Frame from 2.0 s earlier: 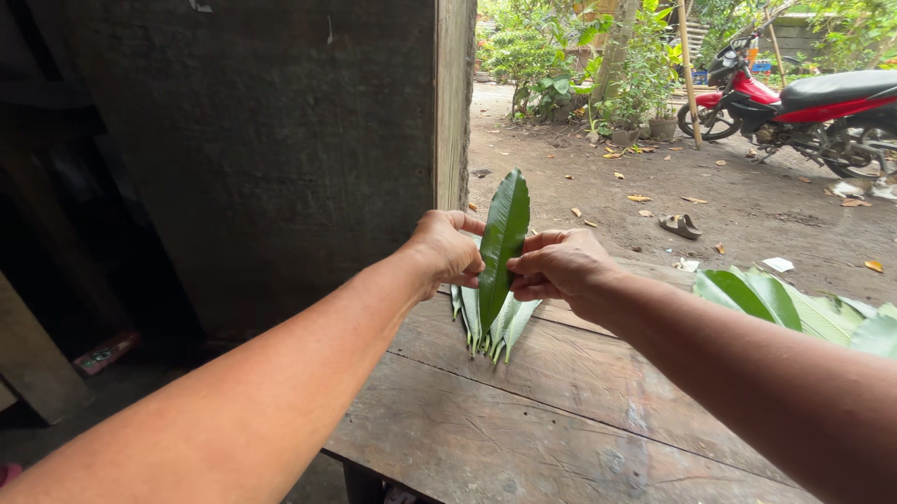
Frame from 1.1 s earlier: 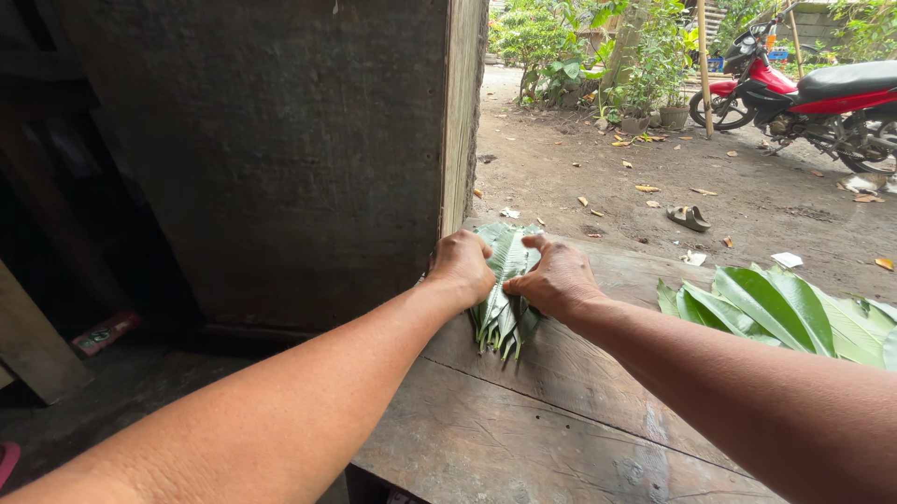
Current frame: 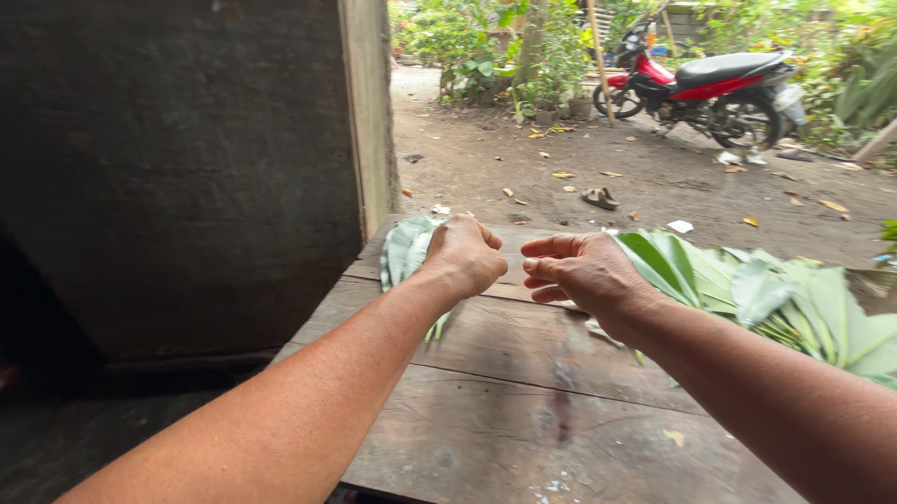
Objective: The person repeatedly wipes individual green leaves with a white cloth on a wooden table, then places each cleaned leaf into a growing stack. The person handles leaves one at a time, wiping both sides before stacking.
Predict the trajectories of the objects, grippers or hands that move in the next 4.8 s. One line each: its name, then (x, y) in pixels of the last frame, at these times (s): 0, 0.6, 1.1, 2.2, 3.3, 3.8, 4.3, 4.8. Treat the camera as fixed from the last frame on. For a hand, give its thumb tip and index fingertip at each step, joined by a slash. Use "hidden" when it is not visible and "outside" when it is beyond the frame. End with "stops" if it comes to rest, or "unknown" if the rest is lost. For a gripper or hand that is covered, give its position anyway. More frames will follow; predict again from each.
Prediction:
glossy pointed green leaf: hidden hidden hidden (685, 237) (769, 272) (768, 275) (751, 280) (694, 264)
sprig of green leaves: (663, 266) (663, 266) (663, 266) (674, 246) (663, 247) (703, 278) (677, 275) (677, 275)
left hand: (498, 268)/(495, 248) (584, 271)/(583, 251) (662, 287)/(660, 267) (693, 286)/(672, 267) (683, 287)/(665, 261) (684, 298)/(674, 296) (715, 260)/(712, 289) (692, 279)/(691, 267)
right hand: (529, 261)/(524, 254) (644, 261)/(633, 253) (701, 280)/(696, 269) (707, 267)/(700, 279) (723, 278)/(712, 283) (740, 287)/(729, 293) (728, 289)/(712, 296) (692, 333)/(680, 342)

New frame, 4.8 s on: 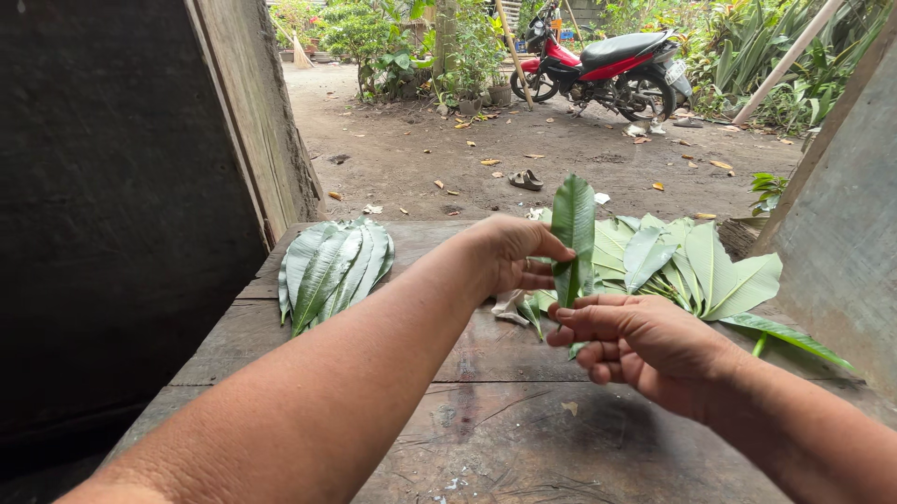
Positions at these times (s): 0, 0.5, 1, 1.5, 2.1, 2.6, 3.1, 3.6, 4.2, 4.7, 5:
glossy pointed green leaf: (572, 241) (555, 231) (489, 280) (430, 338) (419, 362) (414, 358) (415, 363) (411, 357) (415, 372) (416, 365) (417, 364)
small white cloth: (510, 307) (510, 307) (510, 307) (510, 307) (510, 307) (484, 301) (461, 296) (435, 417) (407, 333) (391, 284) (406, 351)
left hand: (576, 255)/(577, 243) (547, 252)/(551, 226) (471, 291)/(476, 264) (419, 351)/(421, 319) (412, 371)/(400, 323) (426, 427)/(409, 363) (422, 435)/(425, 363) (424, 438)/(416, 356) (431, 435)/(382, 327) (434, 434)/(393, 341) (434, 432)/(377, 342)
right hand: (568, 310)/(563, 319) (571, 237)/(558, 240) (504, 286)/(495, 282) (434, 341)/(436, 330) (417, 363)/(428, 300) (441, 331)/(448, 307) (474, 302)/(468, 290) (420, 406)/(412, 395) (409, 329)/(394, 323) (405, 285)/(399, 279) (433, 354)/(415, 343)

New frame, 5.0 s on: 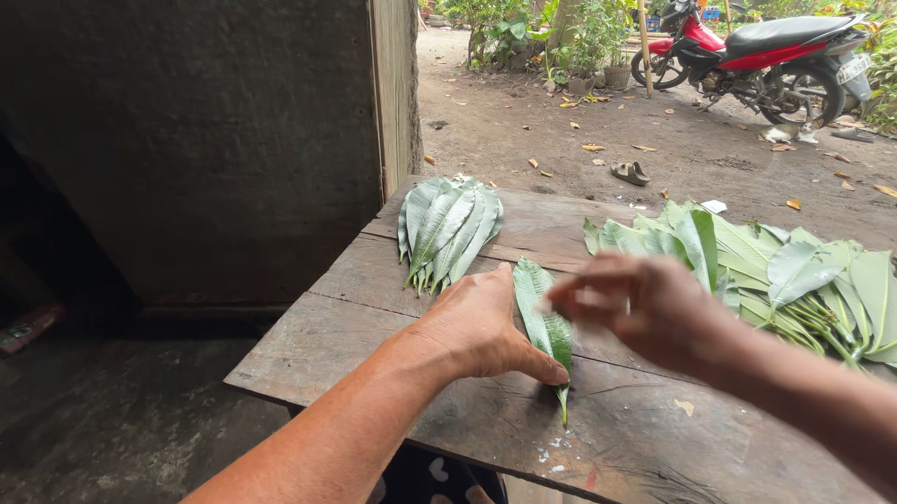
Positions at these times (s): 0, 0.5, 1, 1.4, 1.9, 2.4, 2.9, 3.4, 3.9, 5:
glossy pointed green leaf: (544, 322) (542, 327) (548, 323) (544, 318) (549, 321) (544, 316) (544, 318) (547, 330) (562, 325) (562, 305)
small white cloth: (551, 304) (548, 267) (545, 239) (547, 327) (546, 263) (565, 358) (570, 393) hidden hidden (710, 284)
left hand: (558, 388)/(501, 295) (557, 388)/(506, 298) (561, 395)/(523, 300) (559, 390)/(517, 307) (556, 395)/(534, 294) (549, 388)/(534, 320) (551, 435)/(528, 318) (553, 432)/(528, 310) (556, 431)/(521, 302) (565, 393)/(512, 302)
right hand: (563, 315)/(545, 302) (535, 307)/(520, 299) (553, 245)/(544, 236) (561, 336)/(552, 324) (556, 262)/(547, 256) (576, 369)/(560, 360) (570, 398)/(564, 395) (561, 329)/(546, 315) (616, 292)/(619, 290) (581, 289)/(578, 272)

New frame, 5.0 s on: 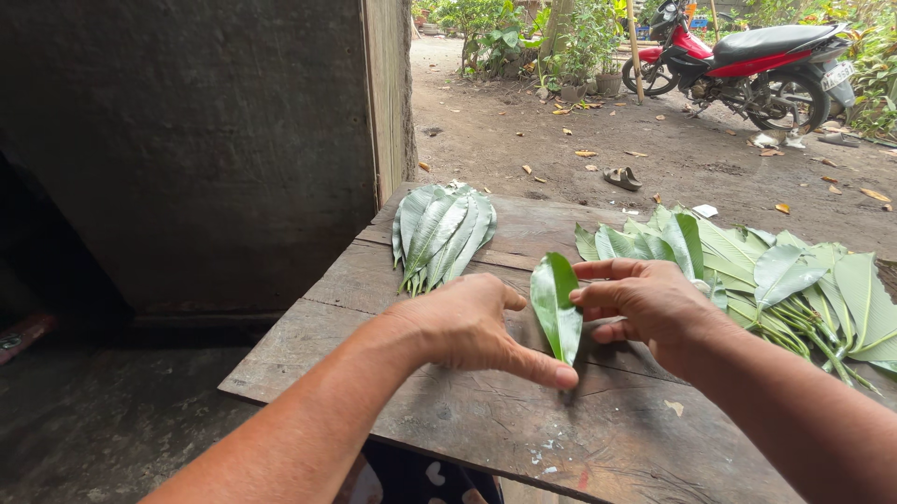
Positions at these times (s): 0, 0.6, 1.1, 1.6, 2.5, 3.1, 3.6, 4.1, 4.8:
glossy pointed green leaf: (556, 308) (558, 313) (558, 322) (569, 288) (543, 329) (540, 324) (537, 337) (537, 331) (536, 329)
small white cloth: (699, 287) (699, 287) hidden hidden hidden (545, 329) (522, 321) (521, 270) (522, 329)
left hand: (559, 394)/(508, 306) (545, 309)/(542, 278) (583, 295)/(562, 273) (556, 277)/(557, 242) (514, 317)/(523, 280) (539, 399)/(519, 328) (545, 413)/(516, 325) (543, 411)/(513, 345) (543, 407)/(504, 346)
right hand: (575, 292)/(572, 276) (582, 287)/(569, 279) (583, 264)/(563, 262) (595, 260)/(579, 265) (581, 277)/(584, 264) (551, 333)/(536, 322) (534, 325)/(520, 315) (530, 271)/(520, 268) (534, 331)/(527, 323)

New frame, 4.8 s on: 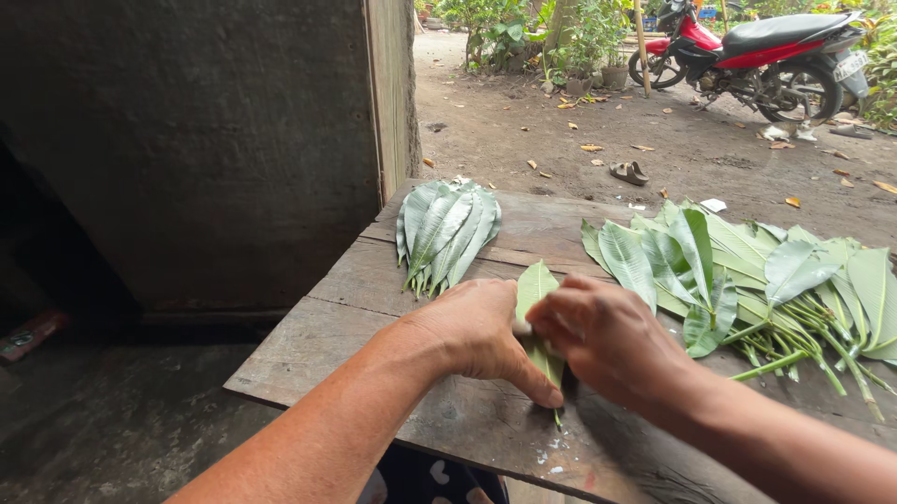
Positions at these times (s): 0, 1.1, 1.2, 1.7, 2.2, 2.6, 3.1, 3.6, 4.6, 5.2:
glossy pointed green leaf: (540, 328) (543, 328) (543, 328) (537, 331) (539, 334) (538, 295) (544, 278) (504, 209) (465, 225) (467, 222)
small white cloth: (526, 329) (627, 284) stops
left hand: (547, 407)/(508, 345) (539, 298)/(526, 283) (542, 299)/(528, 282) (548, 326)/(533, 267) (566, 324)/(539, 268) (537, 287)/(526, 252) (526, 283)/(525, 256) (485, 220)/(488, 203) (453, 213)/(446, 203) (439, 199)/(434, 193)
right hand: (538, 330)/(531, 321) (545, 330)/(549, 315) (549, 330)/(550, 317) (544, 324)/(534, 304) (554, 285)/(529, 262) (575, 267)/(560, 271) (567, 271)/(559, 272) (528, 205)/(521, 210) (483, 203)/(483, 205) (498, 212)/(497, 217)

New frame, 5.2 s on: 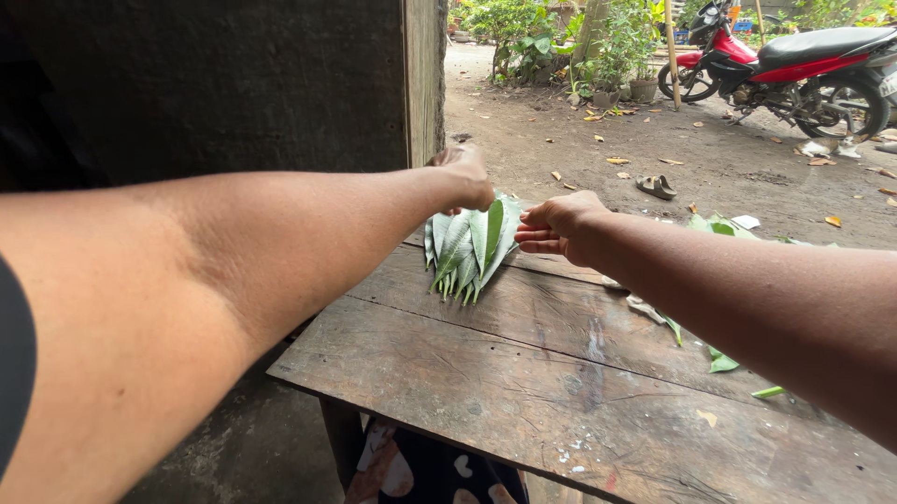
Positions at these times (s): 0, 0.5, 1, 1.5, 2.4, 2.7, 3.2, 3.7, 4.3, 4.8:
sprig of green leaves: (729, 259) (729, 259) (729, 259) (729, 259) (729, 259) (756, 252) (795, 224) (823, 229) (821, 236) (804, 238)
small white cloth: (639, 302) (639, 302) (639, 302) (675, 279) (715, 336) stops
left hand: (466, 201)/(461, 195) (578, 252)/(570, 237) (649, 267)/(645, 259) (659, 251)/(632, 237) (722, 269)/(710, 263) (742, 263)/(721, 264) (754, 262)/(737, 268) (773, 254)/(757, 238) (775, 272)/(720, 217) (780, 259)/(730, 213)
right hand: (524, 214)/(523, 220) (630, 235)/(616, 232) (728, 263)/(725, 248) (644, 283)/(649, 270) (762, 268)/(762, 264) (754, 266)/(758, 258) (792, 233)/(785, 229) (805, 252)/(790, 260) stops

